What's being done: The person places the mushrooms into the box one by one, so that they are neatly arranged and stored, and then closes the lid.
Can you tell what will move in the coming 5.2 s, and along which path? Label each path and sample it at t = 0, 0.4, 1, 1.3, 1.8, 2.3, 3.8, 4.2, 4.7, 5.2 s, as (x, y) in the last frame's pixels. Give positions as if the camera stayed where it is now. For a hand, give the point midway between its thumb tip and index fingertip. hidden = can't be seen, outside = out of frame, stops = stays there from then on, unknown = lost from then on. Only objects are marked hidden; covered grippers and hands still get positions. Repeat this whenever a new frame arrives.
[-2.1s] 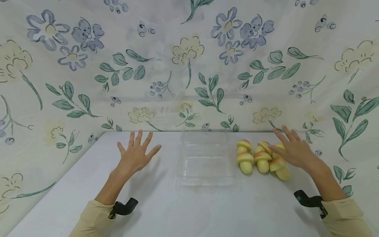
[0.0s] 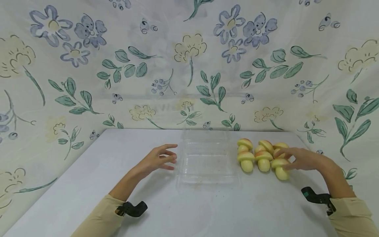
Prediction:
yellow toy mushroom with reddish cap: (281, 169) (282, 169) (282, 169) (282, 169) (282, 169) (283, 167) (275, 154) (269, 152) (262, 151) (253, 151)
right hand: (267, 163) (267, 163) (266, 166) (266, 166) (266, 166) (267, 163) (260, 150) (254, 148) (249, 148) (240, 147)

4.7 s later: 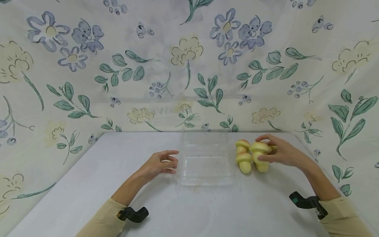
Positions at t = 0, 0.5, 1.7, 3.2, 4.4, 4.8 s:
yellow toy mushroom with reddish cap: (259, 152) (251, 152) (222, 144) (195, 153) (189, 158) (189, 158)
right hand: (246, 149) (238, 148) (209, 141) (182, 150) (177, 154) (179, 153)

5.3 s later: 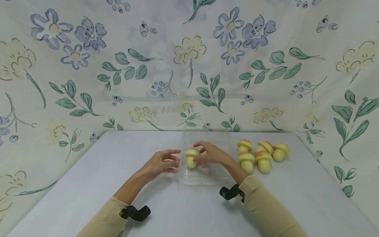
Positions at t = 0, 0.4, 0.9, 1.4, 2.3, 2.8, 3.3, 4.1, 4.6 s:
right hand: (184, 152) (187, 151) (192, 151) (201, 150) (215, 151) (226, 149) (235, 149) (244, 149) (248, 151)

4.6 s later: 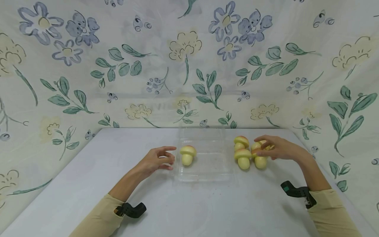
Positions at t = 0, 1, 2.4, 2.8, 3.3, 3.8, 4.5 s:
yellow toy mushroom with reddish cap: (260, 159) (260, 158) (262, 158) (263, 156) (263, 152) (261, 149) (257, 146)

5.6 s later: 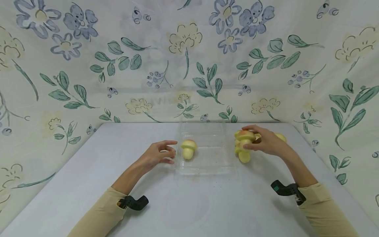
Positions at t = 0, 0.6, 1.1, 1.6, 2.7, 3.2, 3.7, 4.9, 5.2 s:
yellow toy mushroom with reddish cap: (246, 140) (237, 141) (225, 138) (216, 139) (204, 146) stops
right hand: (232, 137) (223, 139) (213, 135) (203, 137) (192, 143) (193, 144) (195, 143) (210, 138) (214, 139)

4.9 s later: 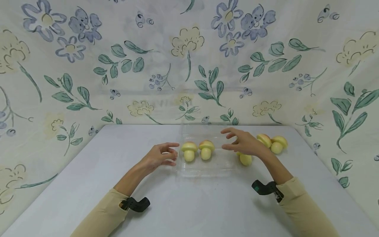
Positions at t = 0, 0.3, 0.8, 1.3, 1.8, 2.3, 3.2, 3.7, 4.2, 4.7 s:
right hand: (212, 140) (216, 141) (222, 142) (226, 142) (230, 143) (231, 145) (231, 152) stops

